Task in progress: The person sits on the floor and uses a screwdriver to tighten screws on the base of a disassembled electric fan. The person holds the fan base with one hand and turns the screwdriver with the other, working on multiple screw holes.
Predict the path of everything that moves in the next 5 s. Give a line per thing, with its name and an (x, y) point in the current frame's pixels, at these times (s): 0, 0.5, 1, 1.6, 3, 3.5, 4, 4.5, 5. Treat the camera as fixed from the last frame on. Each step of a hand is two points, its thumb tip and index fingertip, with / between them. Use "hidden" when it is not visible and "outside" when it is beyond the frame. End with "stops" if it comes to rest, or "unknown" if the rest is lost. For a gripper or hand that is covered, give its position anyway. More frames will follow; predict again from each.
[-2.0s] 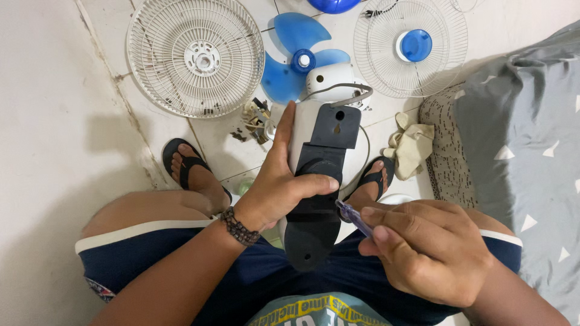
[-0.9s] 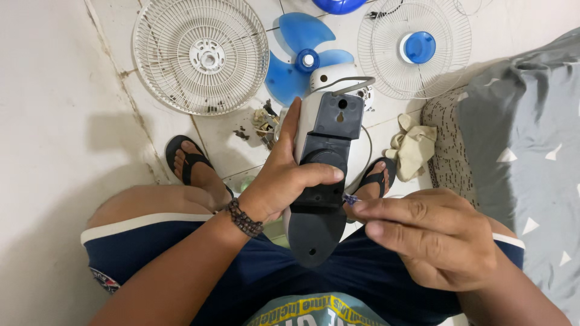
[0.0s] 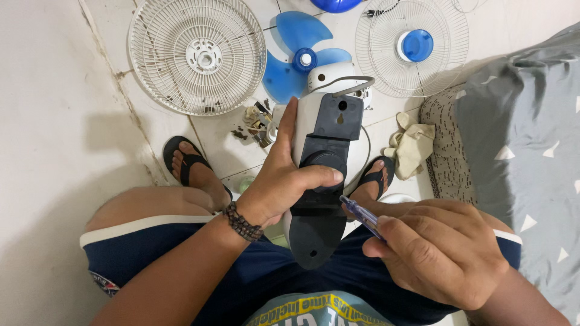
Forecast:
clear purple screwdriver: (364, 216) (365, 216) (347, 207) (357, 216) (350, 208) (353, 213) (361, 212) (351, 211) (357, 212)
right hand: (360, 235)/(387, 220) (350, 237)/(387, 208) (368, 231)/(367, 225) (360, 230)/(379, 224) (372, 225)/(382, 228) (351, 228)/(377, 218) (370, 221)/(369, 197) (363, 237)/(374, 231) (375, 226)/(378, 229)

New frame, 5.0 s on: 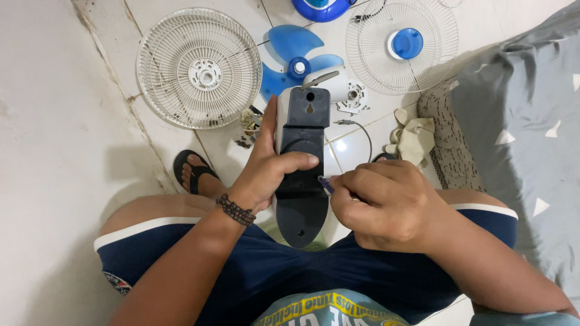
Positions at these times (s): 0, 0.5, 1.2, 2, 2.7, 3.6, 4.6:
clear purple screwdriver: (326, 186) (338, 184) (328, 183) (328, 183) (328, 180) (330, 182) (339, 190)
right hand: (346, 199)/(344, 198) (339, 207)/(349, 187) (347, 208)/(346, 198) (350, 206)/(339, 198) (345, 187)/(341, 185) (339, 191)/(343, 176) (329, 203)/(354, 182)

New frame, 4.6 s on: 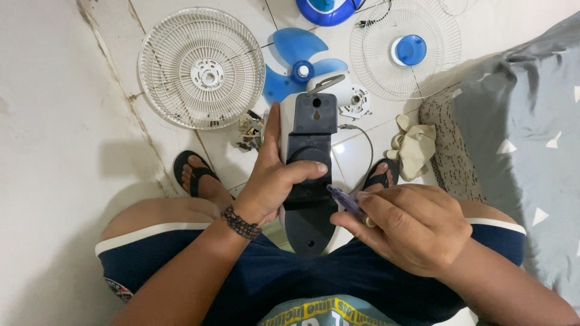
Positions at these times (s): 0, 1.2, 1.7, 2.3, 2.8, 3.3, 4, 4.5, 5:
white fan base with black back plate: (308, 168) (310, 177) (307, 167) (317, 155) (309, 175) (304, 166) (272, 164) (277, 162) (271, 164)
clear purple screwdriver: (349, 205) (451, 162) (353, 180) (365, 177) (359, 183) (360, 210) (409, 109) (334, 142) (324, 142)
left hand: (321, 169)/(282, 105) (320, 181)/(290, 111) (317, 167)/(284, 95) (260, 123)/(269, 87) (239, 98)/(268, 99) (227, 102)/(265, 100) (201, 101)/(258, 97) (213, 104)/(244, 94) (205, 111)/(227, 90)
right hand: (338, 218)/(365, 198) (506, 140)/(480, 157) (338, 188)/(328, 172) (339, 219)/(322, 175) (351, 230)/(323, 175) (325, 236)/(352, 166) (384, 112)/(381, 109) (329, 147)/(328, 145) (319, 145)/(321, 143)

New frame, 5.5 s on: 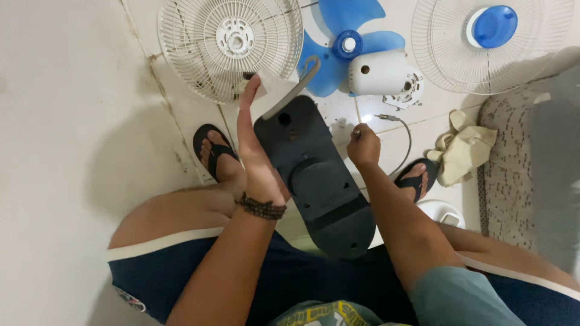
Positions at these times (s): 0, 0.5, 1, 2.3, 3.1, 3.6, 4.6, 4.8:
white fan base with black back plate: (314, 177) (322, 181) (331, 183) (344, 192) (338, 198) stops
clear purple screwdriver: (355, 135) (443, 155) (392, 291) (436, 258) (389, 309) (376, 304) (358, 301) (353, 308)
small metal screw: hidden (409, 140) (340, 250) hidden hidden hidden hidden hidden
left hand: (249, 119)/(257, 81) (252, 112)/(302, 109) (266, 116)/(314, 112) (273, 122)/(295, 103) (273, 121)/(329, 117) (273, 122)/(328, 116) (273, 125)/(323, 113) (273, 125)/(323, 113)
right hand: (353, 134)/(355, 132) (394, 145)/(395, 142) (349, 255)/(352, 256) (374, 260)/(384, 243) outside/(395, 299) outside/(370, 296) (369, 314)/(374, 323) (381, 319)/outside

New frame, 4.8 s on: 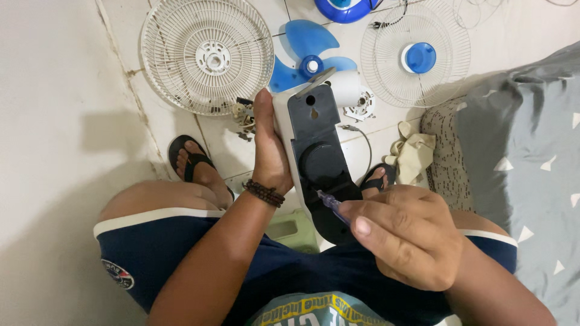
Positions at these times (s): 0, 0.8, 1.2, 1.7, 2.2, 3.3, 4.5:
left hand: (258, 96)/(299, 89) (263, 95)/(310, 94) (264, 95)/(311, 97) (265, 95)/(311, 94) (266, 95)/(309, 96) (267, 92)/(292, 92) (266, 89)/(290, 85)
right hand: (359, 221)/(356, 216) (339, 237)/(344, 225) (347, 216)/(340, 209) (344, 216)/(367, 229) (348, 227)/(381, 246) (328, 224)/(342, 214) (332, 237)/(351, 202)

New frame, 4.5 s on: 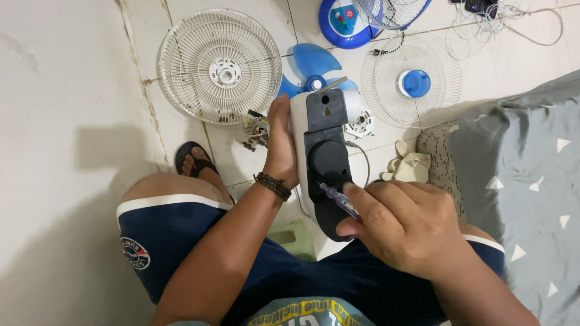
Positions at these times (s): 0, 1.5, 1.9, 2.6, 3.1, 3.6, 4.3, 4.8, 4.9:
clear purple screwdriver: (343, 202) (332, 205) (330, 198) (348, 201) (349, 208) (348, 201) (339, 199) (345, 208) (342, 206)
left hand: (279, 98)/(300, 96) (286, 99)/(306, 105) (288, 100)/(299, 102) (292, 98)/(297, 114) (295, 97)/(300, 111) (296, 99)/(303, 109) (296, 101)/(302, 99) (293, 98)/(295, 96) (291, 93)/(301, 103)
right hand: (338, 226)/(356, 192) (340, 233)/(352, 225) (352, 220)/(347, 212) (347, 204)/(365, 194) (335, 213)/(379, 219) (330, 213)/(372, 207) (355, 215)/(355, 203) (338, 230)/(359, 208) (337, 235)/(352, 206)

